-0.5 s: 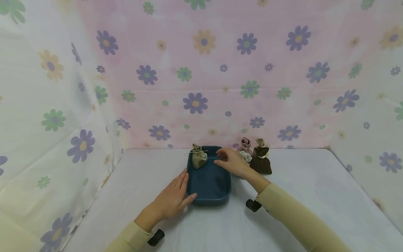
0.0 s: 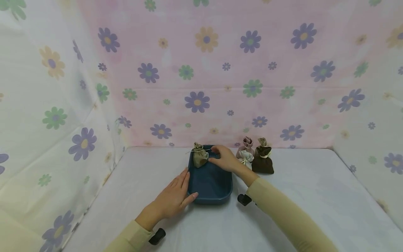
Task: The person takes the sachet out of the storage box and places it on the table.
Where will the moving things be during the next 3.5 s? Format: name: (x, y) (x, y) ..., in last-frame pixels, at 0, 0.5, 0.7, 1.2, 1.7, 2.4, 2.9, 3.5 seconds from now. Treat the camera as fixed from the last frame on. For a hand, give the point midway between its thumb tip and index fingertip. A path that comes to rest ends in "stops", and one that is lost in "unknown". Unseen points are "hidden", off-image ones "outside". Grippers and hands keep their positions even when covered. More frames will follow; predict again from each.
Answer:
olive green drawstring sachet: (200, 157) (200, 157) (199, 156) (202, 157) (205, 160) (218, 160) (238, 165) (265, 177)
right hand: (205, 154) (200, 152) (199, 152) (199, 155) (202, 155) (216, 155) (235, 160) (263, 173)

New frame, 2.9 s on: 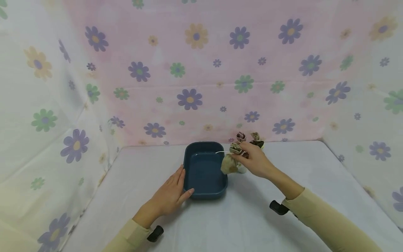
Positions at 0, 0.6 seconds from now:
olive green drawstring sachet: (232, 160) (258, 170)
right hand: (228, 155) (256, 167)

